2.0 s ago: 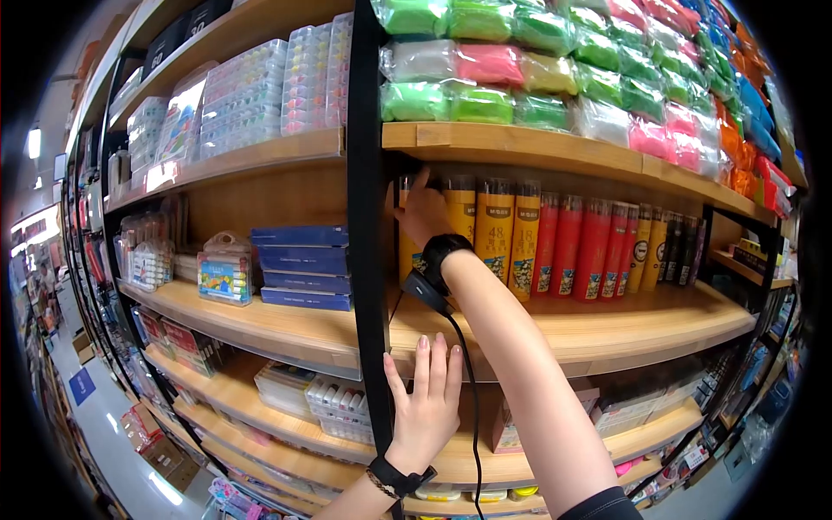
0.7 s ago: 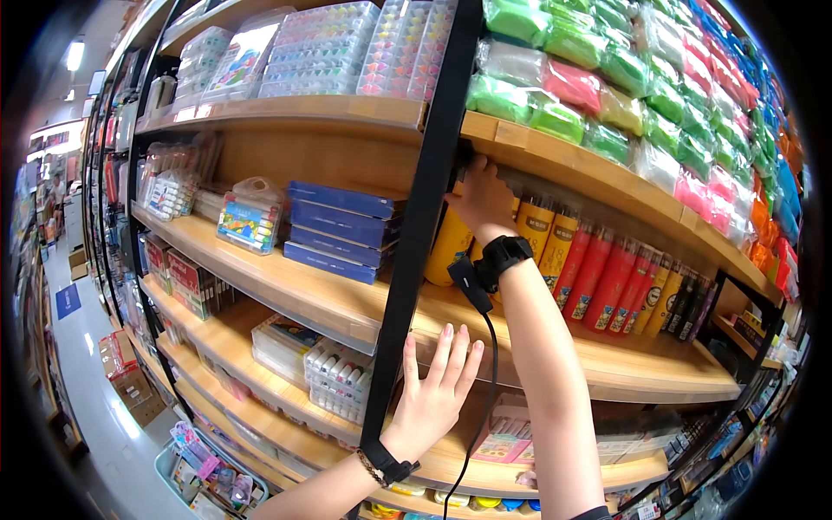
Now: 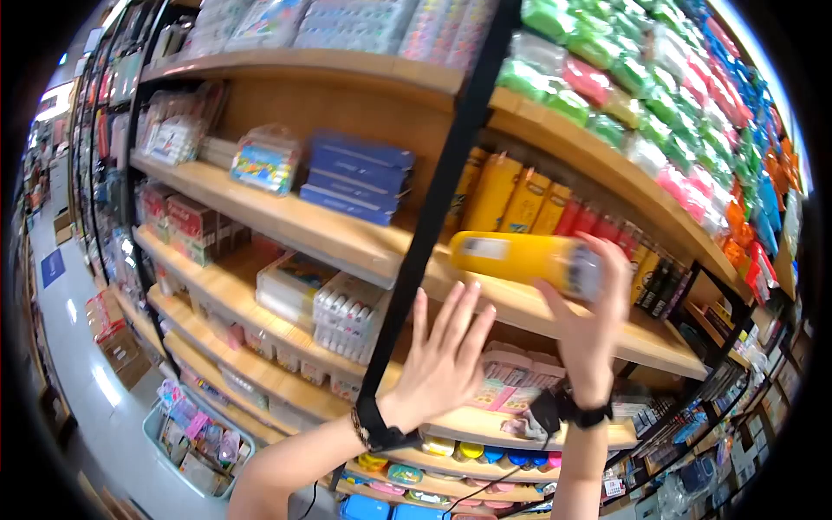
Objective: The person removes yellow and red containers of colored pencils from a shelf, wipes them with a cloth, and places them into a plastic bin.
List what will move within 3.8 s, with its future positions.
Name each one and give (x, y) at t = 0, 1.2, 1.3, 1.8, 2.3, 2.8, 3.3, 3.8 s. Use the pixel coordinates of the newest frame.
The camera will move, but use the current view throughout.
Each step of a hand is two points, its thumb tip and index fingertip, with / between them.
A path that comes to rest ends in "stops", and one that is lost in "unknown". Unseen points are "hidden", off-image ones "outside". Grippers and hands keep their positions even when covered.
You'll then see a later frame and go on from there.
yellow colored pencil tube: (526, 260) (237, 468) (244, 468) (255, 471) (255, 469) (256, 466) (258, 468) (248, 459)
left hand: (476, 356)/(490, 306) outside outside outside outside outside outside outside
right hand: (546, 284)/(588, 240) (261, 490)/(261, 477) (263, 487)/(264, 475) (261, 475)/(263, 475) (265, 470)/(258, 470) (256, 471)/(263, 468) (258, 475)/(266, 474) (281, 500)/(294, 512)

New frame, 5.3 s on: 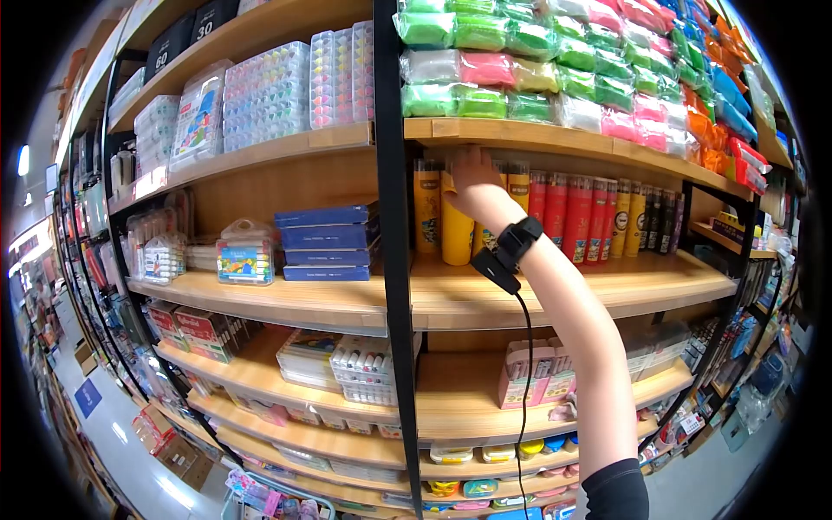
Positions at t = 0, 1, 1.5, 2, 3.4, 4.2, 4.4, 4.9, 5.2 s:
yellow colored pencil tube: hidden (464, 507) hidden hidden outside outside outside outside outside
yellow colored pencil tube: (426, 205) (426, 205) (426, 205) (426, 212) (526, 278) outside outside outside outside

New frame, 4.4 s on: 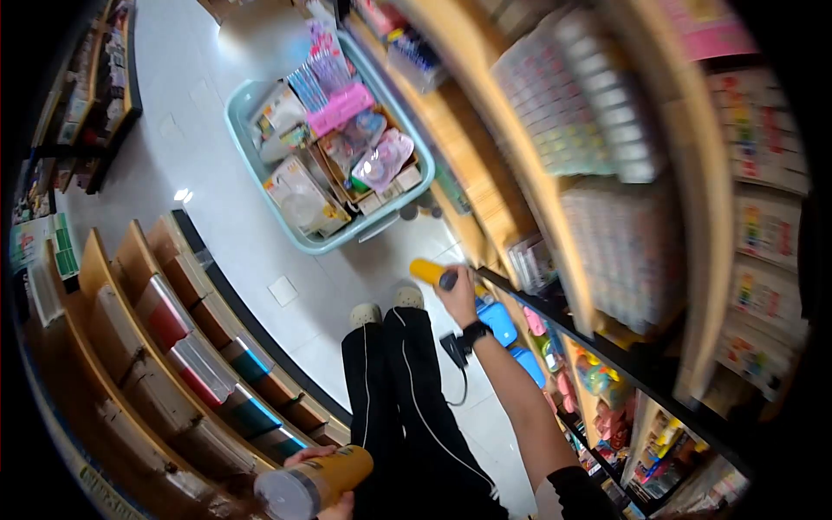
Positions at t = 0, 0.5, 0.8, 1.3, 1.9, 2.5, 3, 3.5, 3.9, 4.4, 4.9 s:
yellow colored pencil tube: (315, 481) (336, 373) (341, 360) (348, 356) (385, 362) (445, 239) (446, 223) stops
yellow colored pencil tube: (433, 274) (420, 228) stops
left hand: (355, 486)/(306, 452) (358, 374)/(323, 364) (367, 363)/(330, 348) (375, 363)/(343, 343) (401, 378)/(377, 353) (389, 372)/(381, 358) (394, 362)/(386, 351) (396, 401)/(399, 381) outside unknown
right hand: (436, 286)/(448, 269) (414, 235)/(434, 227) (411, 223)/(432, 219) (408, 221)/(431, 223) (403, 365)/(385, 337) (443, 251)/(454, 239) (436, 229)/(451, 215) (451, 309)/(467, 290) (542, 480)/(526, 483) unknown

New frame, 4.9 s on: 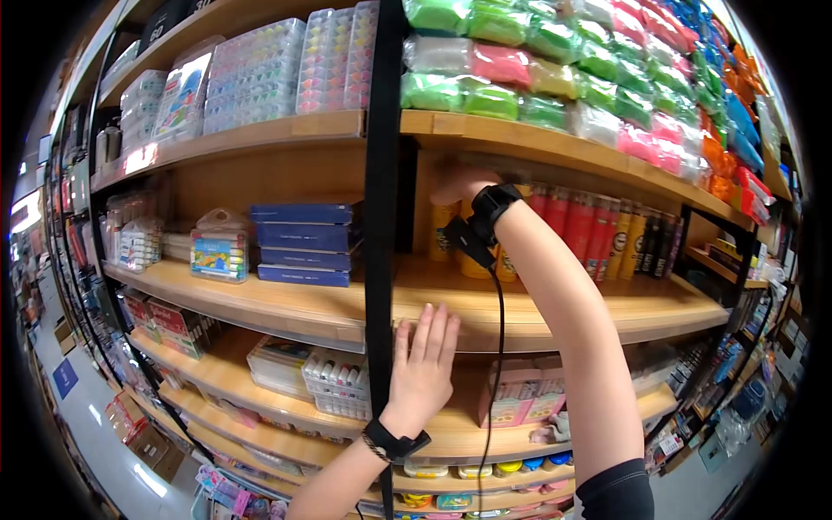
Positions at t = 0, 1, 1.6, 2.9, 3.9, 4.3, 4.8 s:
yellow colored pencil tube: (442, 221) (425, 229) (635, 369) outside outside outside hidden
left hand: (434, 363)/(448, 318) (435, 360)/(448, 318) (465, 437)/(457, 396) outside outside outside outside
right hand: (440, 192)/(437, 174) (428, 224)/(419, 185) (636, 419)/(685, 370) outside outside outside outside

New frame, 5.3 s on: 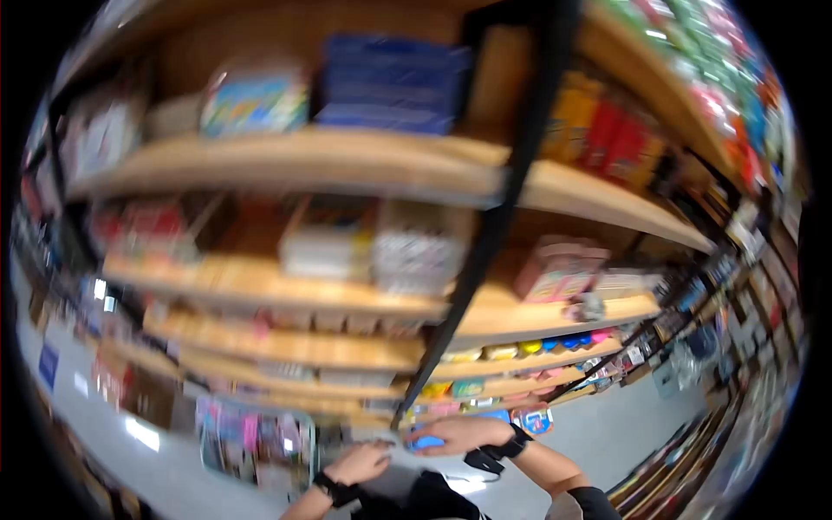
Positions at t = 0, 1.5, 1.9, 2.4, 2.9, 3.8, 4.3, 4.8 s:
yellow colored pencil tube: (567, 117) (550, 108) (556, 103) (617, 135) (542, 427) (362, 470) (346, 463) (345, 457)
left hand: (391, 458)/(393, 445) (548, 224)/(574, 186) (548, 225)/(574, 184) (586, 295)/(605, 254) (516, 446)/(507, 406) (371, 489)/(348, 472) (393, 503)/(394, 498) (391, 503)/(390, 497)
right hand: (422, 455)/(413, 442) (555, 75)/(562, 55) (559, 83)/(575, 51) (634, 163)/(662, 126) (582, 428)/(590, 381) (364, 476)/(357, 459) (334, 465)/(342, 455) (335, 450)/(331, 452)

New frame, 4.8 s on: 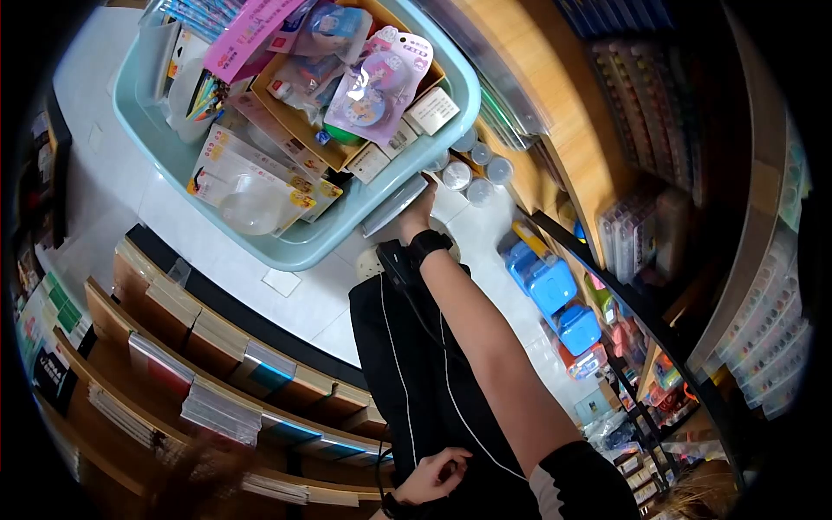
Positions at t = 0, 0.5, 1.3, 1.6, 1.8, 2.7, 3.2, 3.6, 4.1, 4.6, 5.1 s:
right hand: (432, 177)/(417, 167) (424, 282)/(439, 257) unknown

